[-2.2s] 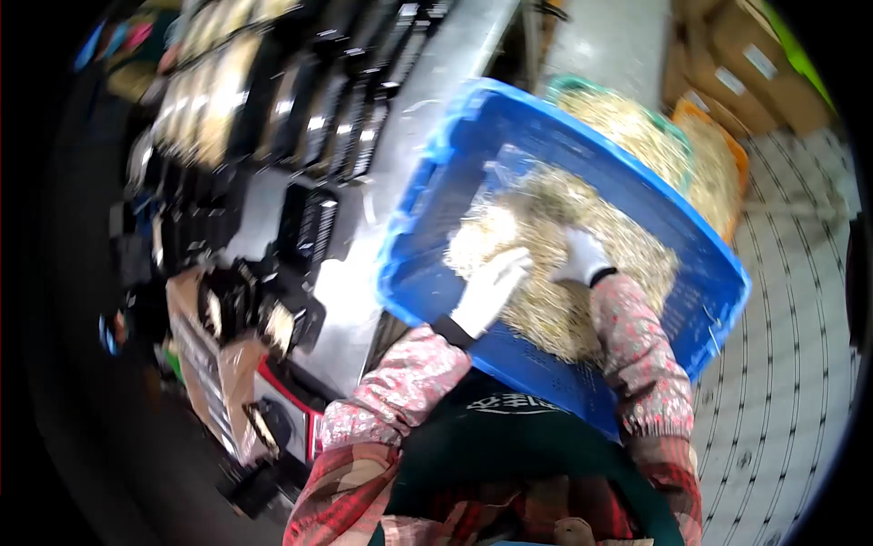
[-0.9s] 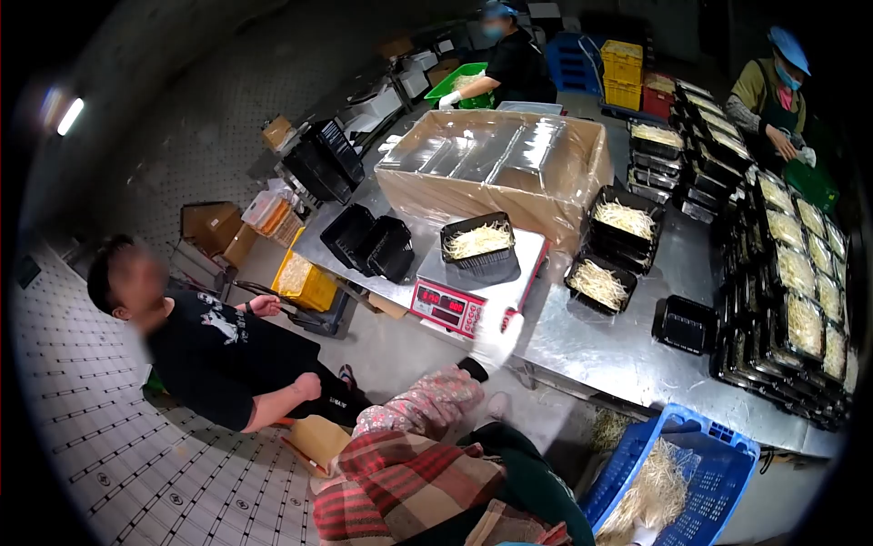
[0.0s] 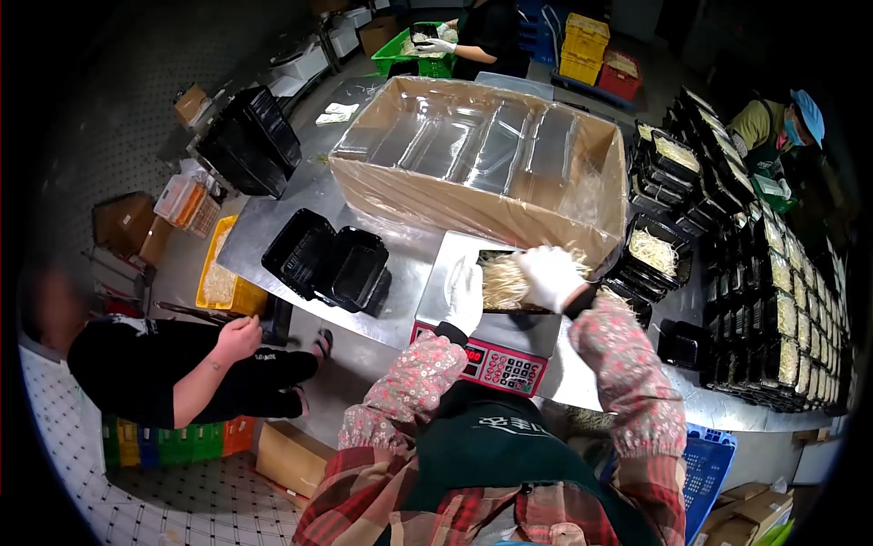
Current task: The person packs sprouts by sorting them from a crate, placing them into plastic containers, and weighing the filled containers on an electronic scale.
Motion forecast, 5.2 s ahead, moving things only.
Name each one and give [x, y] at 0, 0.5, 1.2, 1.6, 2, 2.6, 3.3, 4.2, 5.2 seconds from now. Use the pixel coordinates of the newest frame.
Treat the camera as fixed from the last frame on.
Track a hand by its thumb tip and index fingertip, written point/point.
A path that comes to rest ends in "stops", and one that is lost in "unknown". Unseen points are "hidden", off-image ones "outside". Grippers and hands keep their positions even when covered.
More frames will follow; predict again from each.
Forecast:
left hand: [477, 270]/[474, 253] [502, 281]/[496, 253] [501, 284]/[497, 271] [500, 283]/[496, 270] [501, 282]/[496, 267] [500, 284]/[496, 270] [500, 283]/[495, 266] [498, 284]/[497, 266] [502, 288]/[504, 270]
right hand: [528, 289]/[525, 264] [510, 305]/[506, 260] [541, 292]/[528, 256] [544, 293]/[534, 262] [548, 289]/[543, 264] [549, 284]/[543, 264] [550, 291]/[546, 265] [550, 273]/[553, 271] [558, 279]/[559, 277]

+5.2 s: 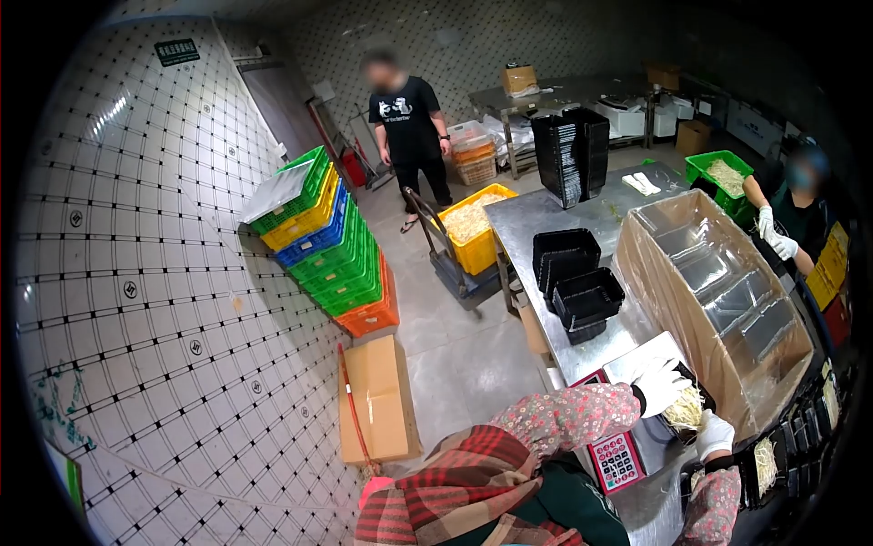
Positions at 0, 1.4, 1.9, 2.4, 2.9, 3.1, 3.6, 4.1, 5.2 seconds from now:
small bunch of pale sprouts: hidden [761, 443] [721, 475] [721, 477] hidden hidden hidden hidden hidden
left hand: [674, 393]/[685, 382] [598, 325]/[605, 317] [569, 333]/[570, 322] [619, 385]/[623, 339] [682, 401]/[699, 390] [680, 401]/[697, 387] [675, 418]/[704, 374] [685, 408]/[692, 394] [669, 311]/[681, 330]
right hand: [703, 424]/[705, 424] [765, 465]/[774, 447] [725, 494]/[739, 478] [731, 448]/[756, 423] [694, 422]/[698, 415] [724, 433]/[726, 424] [729, 441]/[743, 426] [693, 386]/[693, 390] [743, 390]/[742, 376]

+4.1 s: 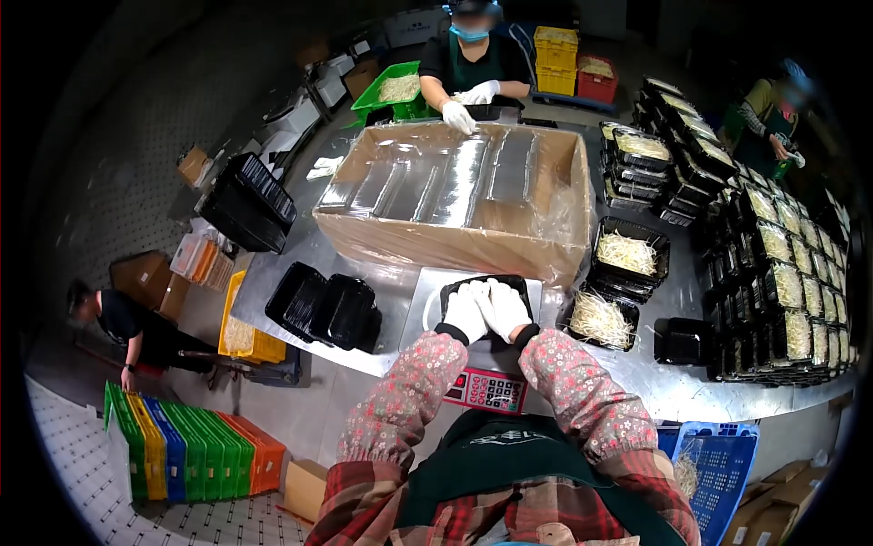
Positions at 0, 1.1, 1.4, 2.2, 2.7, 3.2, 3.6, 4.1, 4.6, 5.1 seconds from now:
clear plastic lid: hidden [426, 307] [344, 318] [310, 330] [417, 327] [483, 308] [484, 309] [484, 312] [478, 317] [473, 316]
left hand: [493, 307]/[488, 291] [363, 294]/[401, 283] [333, 333]/[331, 318] [295, 380]/[286, 367] [401, 332]/[402, 317] [443, 292]/[440, 289] [450, 291]/[454, 286] [456, 333]/[454, 326] [449, 339]/[446, 338] [458, 334]/[474, 348]
right hand: [477, 291]/[485, 289] [494, 282]/[477, 276] [446, 309]/[439, 289] [540, 278]/[534, 270] [516, 310]/[512, 273] [509, 279]/[512, 273] [509, 278]/[514, 282] [529, 313]/[530, 312] [526, 323]/[531, 320] [514, 291]/[527, 296]

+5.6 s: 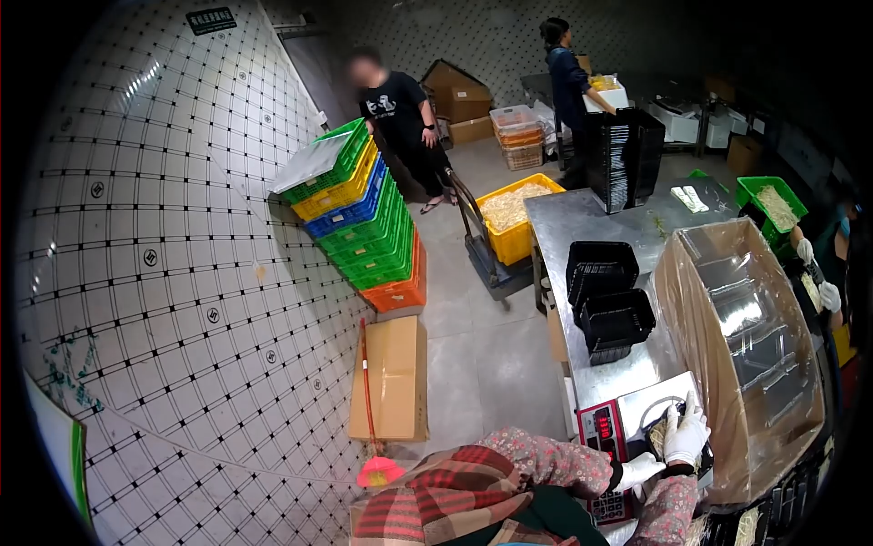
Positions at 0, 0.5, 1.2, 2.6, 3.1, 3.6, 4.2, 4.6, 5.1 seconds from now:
black plastic sprout tray: [675, 440] [675, 439] [675, 440] [679, 445] [657, 523] hidden hidden hidden hidden
clear plastic lid: [675, 438] [675, 438] [675, 438] [680, 444] [657, 523] hidden hidden hidden hidden
left hand: [664, 465]/[658, 480] [664, 465]/[658, 474] [664, 461]/[656, 476] [657, 457]/[661, 470] [655, 508]/[642, 509] outside [658, 527]/[649, 534] [664, 538]/[660, 543] [662, 420]/[671, 393]
right hand: [673, 410]/[694, 393] [673, 411]/[695, 391] [675, 412]/[696, 390] [678, 412]/[697, 397] outside/[656, 541] unknown

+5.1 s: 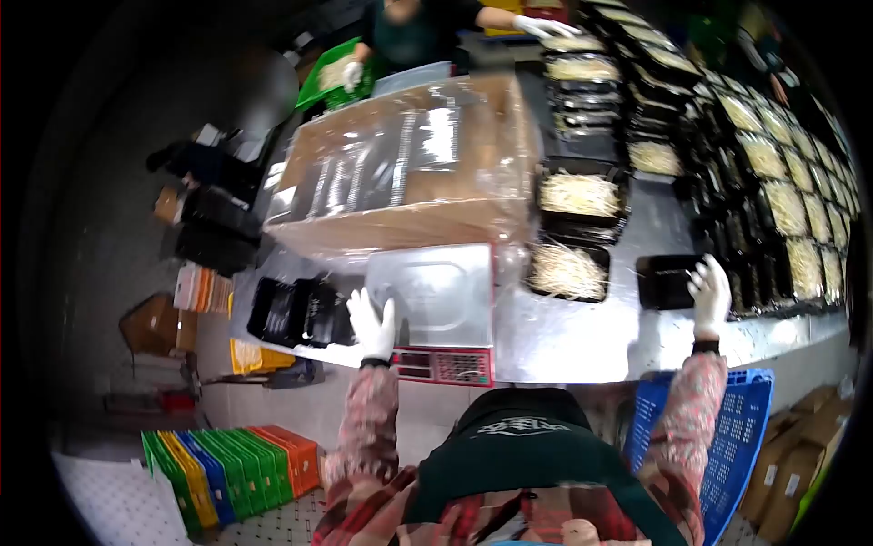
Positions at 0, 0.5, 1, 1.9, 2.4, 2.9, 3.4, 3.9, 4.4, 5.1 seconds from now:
left hand: [389, 305]/[366, 291] [557, 405]/[578, 393] [226, 336]/[216, 326] [376, 349]/[374, 315] [406, 392]/[381, 329] [419, 384]/[433, 374] [441, 381]/[457, 382] [561, 423]/[572, 420] [688, 457]/[707, 429] [668, 462]/[703, 447]
right hand: [715, 267]/[708, 256] [694, 395]/[705, 384] [661, 419]/[675, 427] [653, 403]/[670, 411] [660, 405]/[675, 413] [664, 417]/[678, 424] [656, 422]/[659, 434] [654, 427]/[658, 434] [685, 481]/[709, 478] [661, 479]/[699, 456]

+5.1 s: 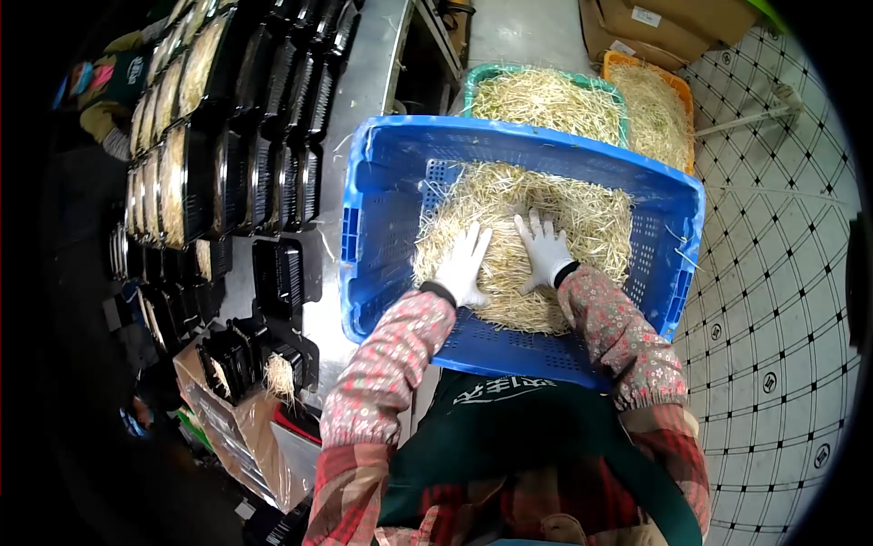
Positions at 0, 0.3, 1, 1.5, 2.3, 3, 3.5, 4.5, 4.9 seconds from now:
black plastic sprout tray: [284, 374] [284, 374] [284, 374] [284, 374] [284, 374] [281, 376] [289, 468] [289, 475] [291, 476]
handful of pale sprouts: hidden hidden hidden hidden [486, 240] [498, 231] [505, 229] [284, 466] [290, 469]
left hand: [485, 300]/[488, 230] [489, 272]/[485, 233] [478, 281]/[490, 243] [409, 302]/[408, 283] [306, 403]/[294, 401] [305, 387]/[301, 391] [310, 484]/[306, 478] [294, 477]/[282, 475] [296, 476]/[280, 473]
right hand: [526, 291]/[519, 215] [535, 270]/[530, 222] [520, 252]/[535, 216] [488, 284]/[503, 219] [509, 261]/[502, 212] [508, 249]/[508, 218] [517, 255]/[518, 218] [301, 475]/[289, 473] [288, 462]/[276, 458]

